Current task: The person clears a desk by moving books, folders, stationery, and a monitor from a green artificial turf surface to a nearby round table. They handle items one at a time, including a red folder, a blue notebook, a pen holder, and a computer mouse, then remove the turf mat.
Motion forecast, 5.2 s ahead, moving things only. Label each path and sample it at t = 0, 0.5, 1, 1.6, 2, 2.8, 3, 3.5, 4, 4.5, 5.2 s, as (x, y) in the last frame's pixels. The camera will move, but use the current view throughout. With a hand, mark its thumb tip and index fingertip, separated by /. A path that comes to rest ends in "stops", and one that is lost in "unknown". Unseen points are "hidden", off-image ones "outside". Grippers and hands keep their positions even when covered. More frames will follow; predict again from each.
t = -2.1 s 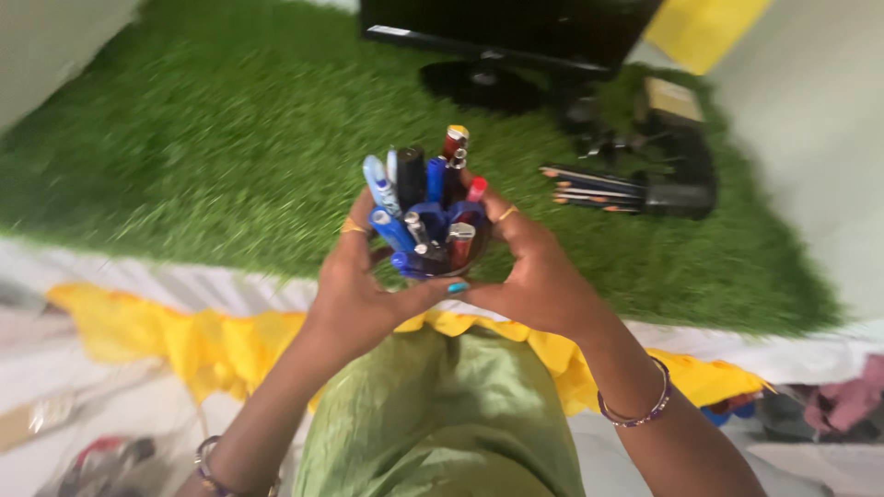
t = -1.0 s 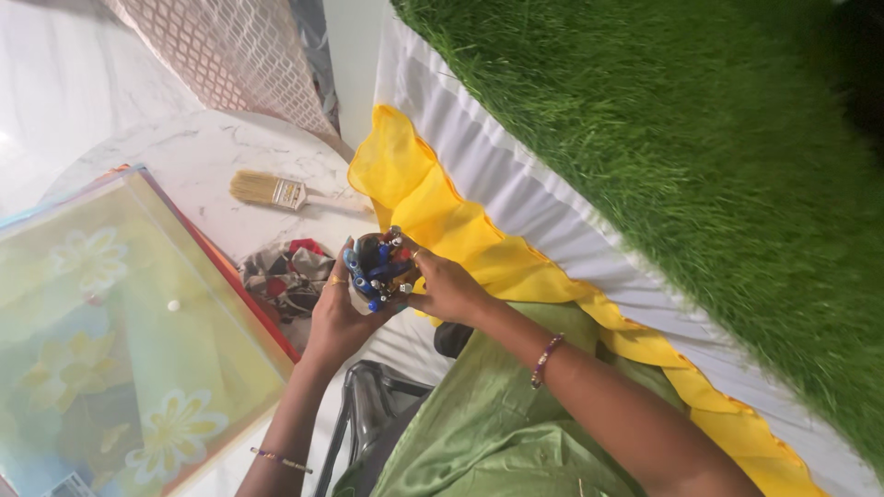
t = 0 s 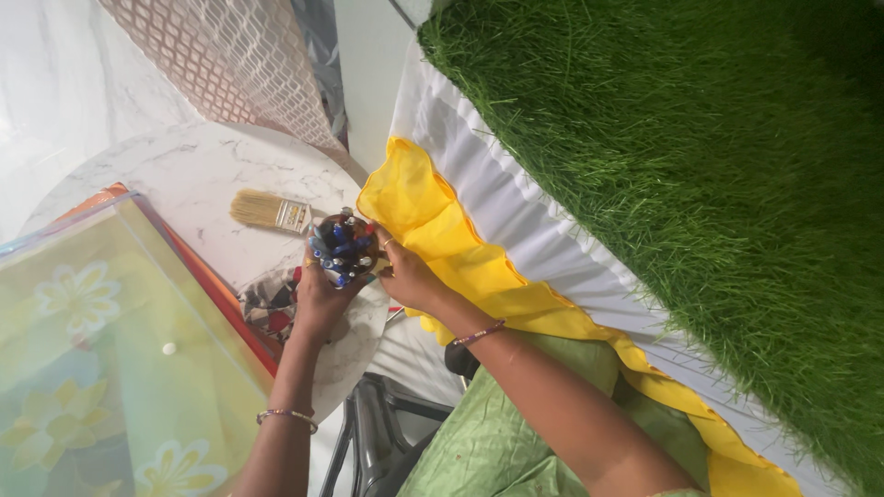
black ornamental pencil holder with pencils: outside outside outside outside outside outside outside outside outside outside (657, 256)
left hand: (370, 276)/(331, 228) (377, 308)/(330, 278) (577, 337)/(569, 286) outside/(850, 396) outside outside outside outside outside outside (697, 280)/(663, 206)
right hand: (381, 272)/(374, 220) (381, 305)/(395, 245) (612, 350)/(618, 288) outside outside outside outside outside outside outside (576, 337)/(622, 236)

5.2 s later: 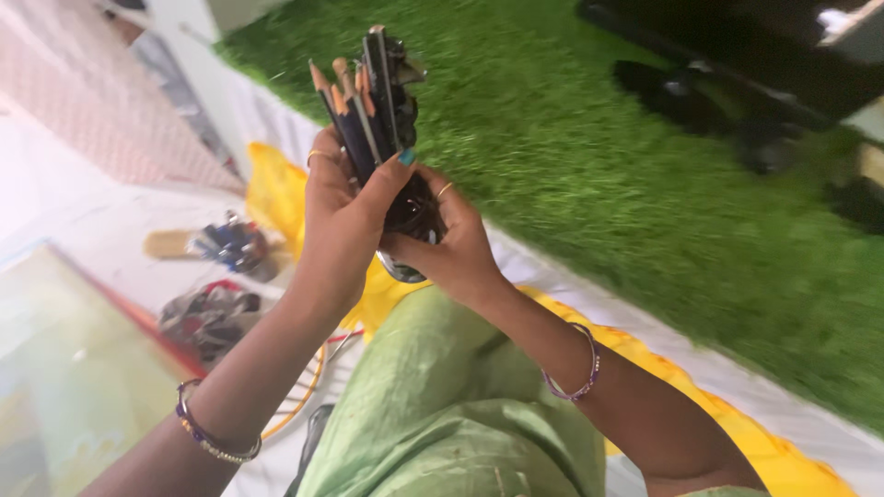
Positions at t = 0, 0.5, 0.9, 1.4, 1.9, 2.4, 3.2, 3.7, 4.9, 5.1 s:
black ornamental pencil holder with pencils: (387, 159) (206, 252) (80, 239) (119, 264) (121, 267) (109, 265) (116, 258) stops
patterned white, black and red cloth: (210, 319) (210, 319) (210, 319) (210, 319) (210, 319) (210, 319) (212, 308) (246, 332) (598, 168) (639, 174)
left hand: (400, 160)/(374, 125) (252, 276)/(206, 241) (139, 258)/(59, 236) (160, 274)/(123, 268) (166, 277)/(124, 277) (160, 278)/(117, 278) (237, 319)/(196, 332) (265, 343)/(245, 340) (575, 239)/(574, 166) (616, 239)/(622, 169)
right hand: (382, 242)/(397, 168) (258, 337)/(250, 276) (156, 308)/(143, 266) (197, 314)/(181, 288) (192, 313)/(180, 291) (189, 318)/(184, 294) (239, 368)/(220, 334) (286, 350)/(274, 340) (600, 233)/(611, 198) (638, 234)/(653, 196)

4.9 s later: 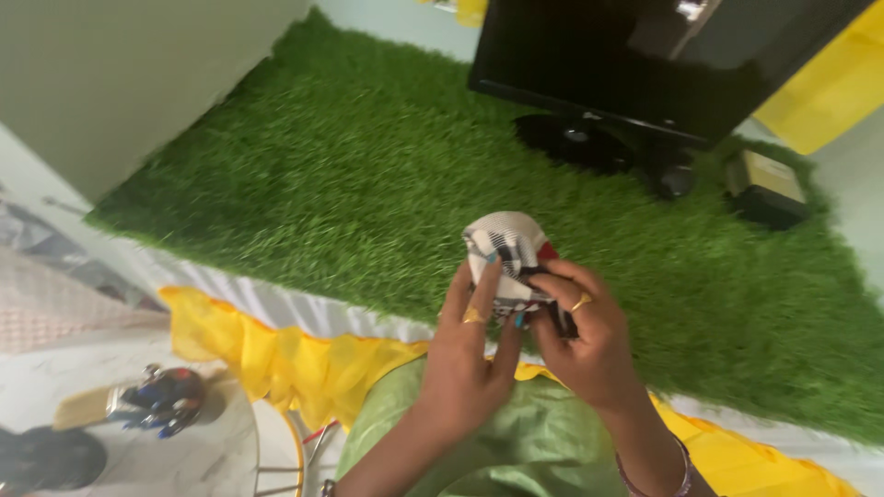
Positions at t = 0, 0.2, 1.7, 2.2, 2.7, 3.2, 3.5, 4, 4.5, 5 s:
patterned white, black and red cloth: (511, 262) (551, 248) (561, 264) stops
small black box with beige label: (767, 189) (767, 189) (782, 185) (800, 184) (779, 221) (487, 310) (283, 398) (173, 489) (170, 474) (119, 479)
left hand: (512, 326)/(490, 261) (552, 307)/(537, 242) (745, 222)/(733, 176) (744, 214)/(745, 153) (735, 252)/(724, 163) (463, 340)/(428, 249) (290, 425)/(238, 356) outside/(130, 486) (184, 493)/(127, 476) outside/(104, 482)
right hand: (535, 309)/(534, 278) (572, 294)/(574, 258) (777, 220)/(792, 197) (818, 179)/(832, 173) (821, 201)/(831, 198) (526, 362)/(521, 241) (354, 418)/(337, 326) (237, 479)/(210, 428) (222, 457)/(194, 421) outside/(152, 449)

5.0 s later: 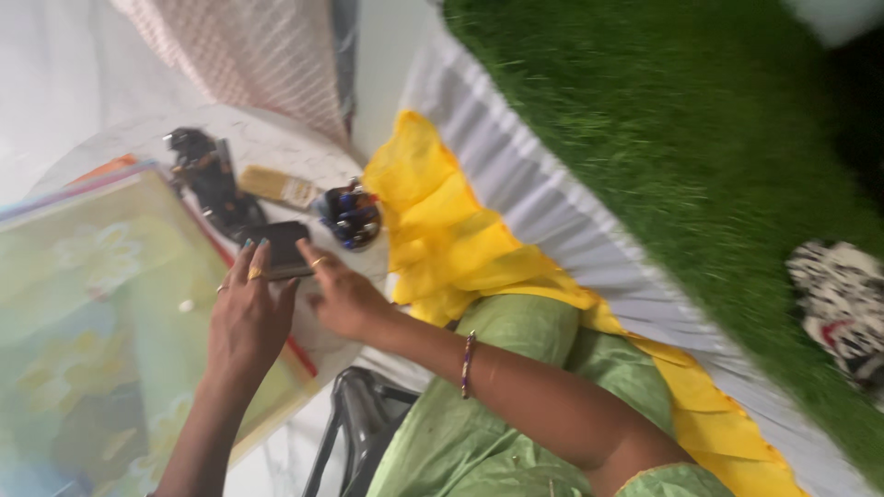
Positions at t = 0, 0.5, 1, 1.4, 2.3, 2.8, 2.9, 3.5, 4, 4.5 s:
small black box with beige label: (278, 250) (259, 246) stops
left hand: (293, 284)/(262, 244) (416, 251)/(418, 199) (750, 269)/(785, 216) outside outside outside outside outside outside outside
right hand: (311, 299)/(304, 239) (424, 275)/(431, 200) (795, 300)/(807, 222) outside outside outside outside outside outside outside

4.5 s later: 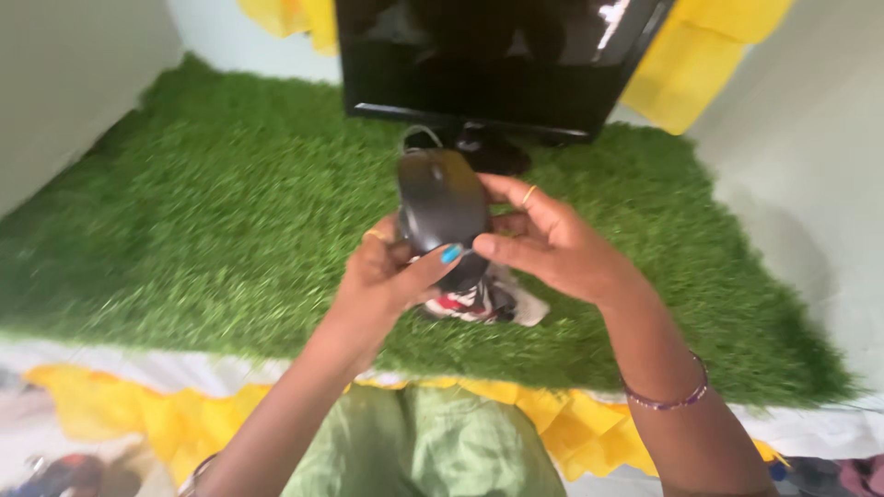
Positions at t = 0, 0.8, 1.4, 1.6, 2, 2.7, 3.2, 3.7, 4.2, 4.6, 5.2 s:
black computer mouse: (443, 210) outside outside outside outside outside outside hidden hidden hidden hidden
black computer monitor: (483, 62) (483, 62) (483, 62) (483, 62) (483, 62) (483, 62) (483, 62) (483, 62) (483, 62) (483, 62) (478, 18)
left hand: (442, 255)/(437, 221) outside outside outside outside outside outside (272, 324)/(281, 294) (410, 198)/(407, 184) (360, 124)/(336, 114) (359, 82)/(339, 68)
right hand: (482, 243)/(472, 181) outside outside outside outside outside outside/(201, 476) (435, 297)/(415, 265) (534, 202)/(526, 179) (583, 129)/(601, 112) (577, 139)/(614, 106)

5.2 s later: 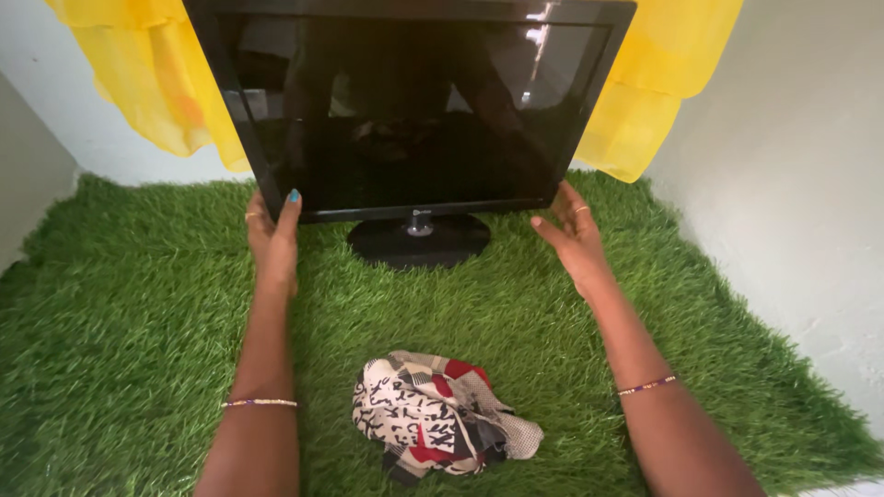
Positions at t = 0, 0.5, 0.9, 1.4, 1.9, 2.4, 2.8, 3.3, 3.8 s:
black computer monitor: (412, 108) (410, 118) (411, 120) (425, 114) (417, 105) (422, 106) (422, 111) (415, 136) (410, 151)
left hand: (294, 195)/(271, 181) (291, 199)/(275, 189) (294, 196)/(277, 197) (306, 197)/(296, 190) (307, 194)/(296, 189) (311, 194)/(298, 186) (305, 193)/(291, 190) (293, 194)/(269, 177) (286, 199)/(247, 175)
right hand: (535, 220)/(564, 179) (548, 219)/(559, 195) (553, 218)/(562, 198) (540, 195)/(546, 185) (544, 179)/(543, 178) (551, 180)/(546, 178) (544, 185)/(543, 177) (539, 198)/(546, 181) (538, 209)/(545, 178)

